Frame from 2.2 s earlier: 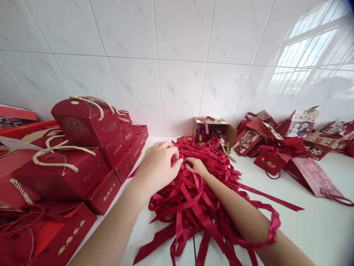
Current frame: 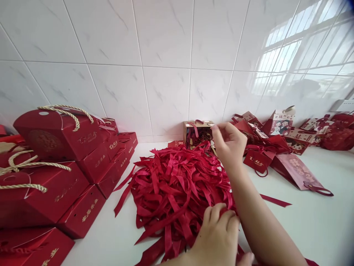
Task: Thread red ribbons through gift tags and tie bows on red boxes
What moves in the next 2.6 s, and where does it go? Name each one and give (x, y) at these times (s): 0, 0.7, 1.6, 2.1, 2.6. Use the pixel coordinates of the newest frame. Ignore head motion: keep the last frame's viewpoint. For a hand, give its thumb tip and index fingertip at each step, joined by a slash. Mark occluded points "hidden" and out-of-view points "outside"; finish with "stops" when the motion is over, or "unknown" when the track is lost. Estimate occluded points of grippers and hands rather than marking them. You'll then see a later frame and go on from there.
pile of red ribbons: (180, 192) (180, 192) (180, 193) (177, 169) (180, 174)
left hand: (254, 261)/(241, 222) (217, 196)/(221, 200) (171, 186)/(170, 168) (136, 148)/(139, 134) (107, 137)/(98, 127)
right hand: (216, 127)/(213, 132) (219, 129)/(216, 134) (192, 193)/(189, 166) (216, 144)/(207, 137) (260, 134)/(265, 135)

